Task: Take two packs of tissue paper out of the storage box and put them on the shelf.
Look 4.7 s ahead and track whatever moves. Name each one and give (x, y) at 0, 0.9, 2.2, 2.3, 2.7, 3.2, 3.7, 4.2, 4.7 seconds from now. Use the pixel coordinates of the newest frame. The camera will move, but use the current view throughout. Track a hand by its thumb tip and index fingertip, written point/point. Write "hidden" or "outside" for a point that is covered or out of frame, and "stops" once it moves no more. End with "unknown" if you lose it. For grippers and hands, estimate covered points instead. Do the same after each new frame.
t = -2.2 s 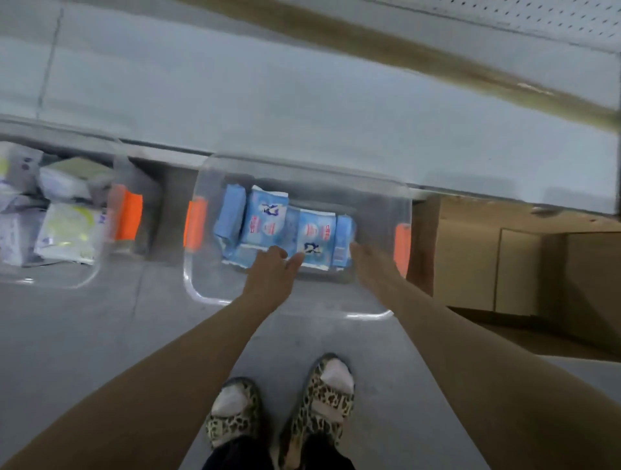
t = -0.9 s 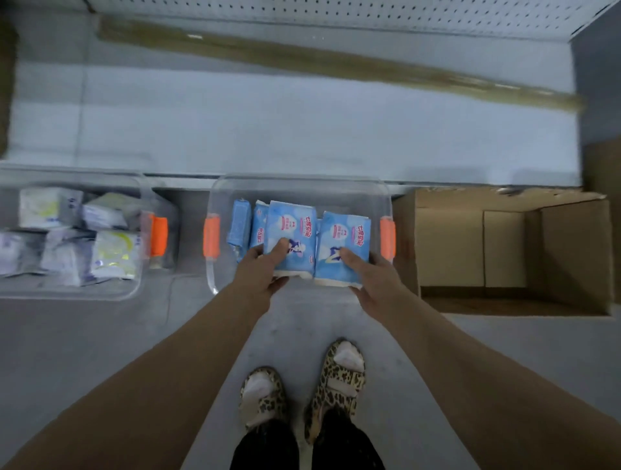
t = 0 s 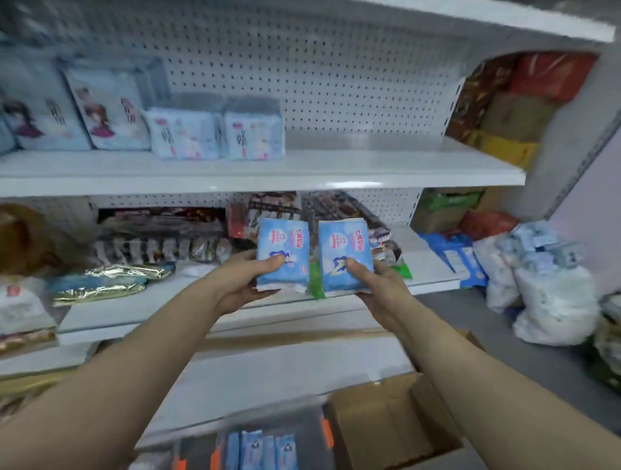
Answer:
blue tissue pack: (283, 255) (354, 138) (351, 117) (353, 117) (344, 122) (320, 111) (308, 120) (303, 116) (303, 116)
blue tissue pack: (345, 256) (406, 109) (401, 102) (400, 104) (394, 99) (379, 97) (353, 129) stops
left hand: (283, 261)/(284, 257) (355, 136)/(341, 143) (347, 118)/(331, 108) (347, 117)/(331, 112) (344, 115)/(328, 109) (318, 112)/(316, 103) (307, 118)/(304, 110) (301, 117)/(297, 103) (303, 115)/(292, 100)
right hand: (345, 266)/(346, 262) (413, 109)/(406, 114) (407, 102)/(400, 110) (405, 105)/(399, 112) (399, 101)/(396, 105) (385, 103)/(386, 94) (363, 132)/(359, 122) stops

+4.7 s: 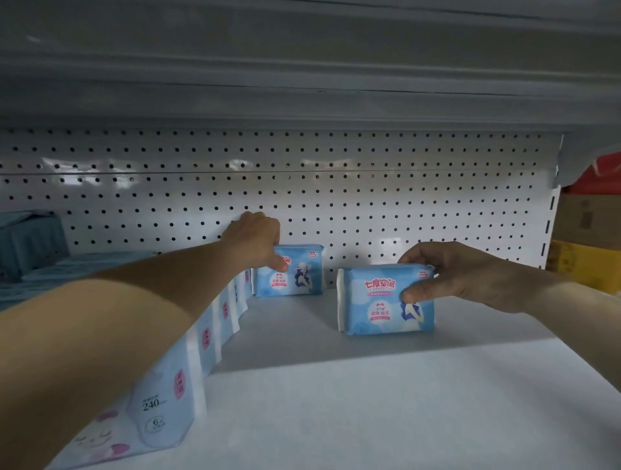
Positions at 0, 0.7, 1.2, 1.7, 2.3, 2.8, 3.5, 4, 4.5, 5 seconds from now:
blue tissue pack: (288, 270) (288, 248) stops
blue tissue pack: (386, 299) (295, 285) (291, 281) (294, 273) stops
left hand: (291, 266)/(273, 243) (268, 223)/(245, 208) (254, 247)/(233, 226) (232, 251)/(236, 203) unknown
right hand: (405, 307)/(404, 279) (307, 287)/(313, 257) (297, 283)/(303, 249) (317, 266)/(328, 205) unknown

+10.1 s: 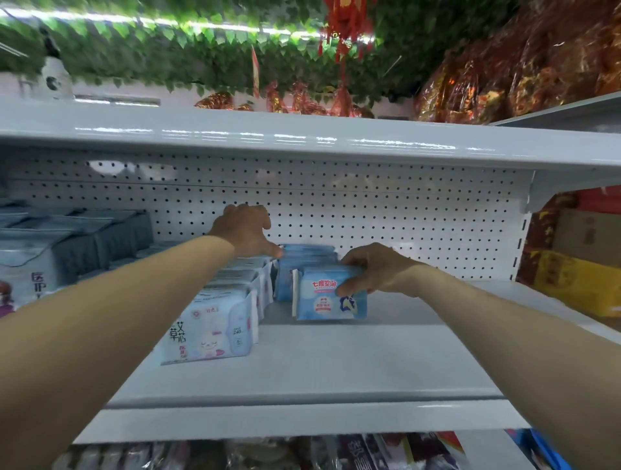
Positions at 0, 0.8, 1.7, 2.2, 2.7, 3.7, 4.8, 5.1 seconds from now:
blue tissue pack: (330, 293) (304, 289) (314, 285) stops
left hand: (282, 254)/(266, 226) (260, 270)/(242, 240) (229, 278)/(218, 241) (153, 426)/(114, 384) outside outside outside outside
right hand: (339, 295)/(341, 277) (307, 287)/(311, 264) (312, 282)/(320, 234) (300, 407)/(331, 330) outside outside outside outside

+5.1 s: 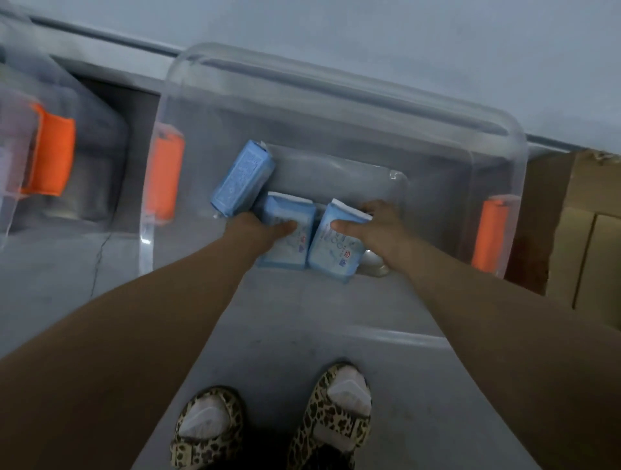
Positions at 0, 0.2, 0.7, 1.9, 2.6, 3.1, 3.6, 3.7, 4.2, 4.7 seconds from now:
blue tissue pack: (287, 231) (287, 235) (253, 266) hidden hidden hidden hidden hidden hidden hidden
blue tissue pack: (339, 239) (352, 236) (563, 358) hidden hidden hidden hidden hidden hidden hidden
left hand: (300, 220)/(264, 221) (299, 221)/(274, 226) (288, 205)/(236, 224) unknown
right hand: (333, 224)/(356, 214) (345, 225)/(367, 203) (571, 346)/(568, 309) unknown

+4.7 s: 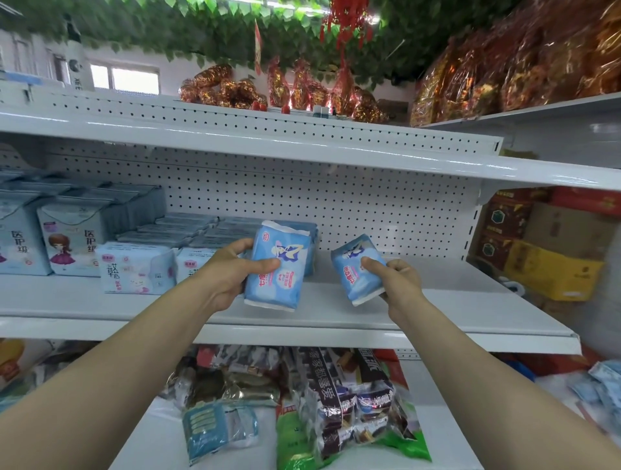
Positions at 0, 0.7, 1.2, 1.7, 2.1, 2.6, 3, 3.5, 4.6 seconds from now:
blue tissue pack: (278, 266) (293, 261) (301, 230) (298, 256) (295, 254) (263, 252) stops
blue tissue pack: (360, 269) (365, 256) (379, 231) (370, 237) (362, 243) (348, 240) (295, 270) (284, 273) (289, 272)
left hand: (280, 265)/(271, 248) (288, 261)/(279, 256) (303, 237)/(297, 219) (300, 269)/(296, 244) (296, 263)/(294, 241) (288, 247)/(284, 215) (248, 231)/(242, 201) (265, 254)/(261, 238) (280, 268)/(276, 241)
right hand: (361, 263)/(385, 271) (361, 260)/(386, 256) (377, 230)/(403, 214) (373, 243)/(393, 221) (366, 247)/(381, 230) (356, 245)/(366, 227) (306, 273)/(313, 251) (295, 276)/(307, 250) (301, 273)/(314, 245)

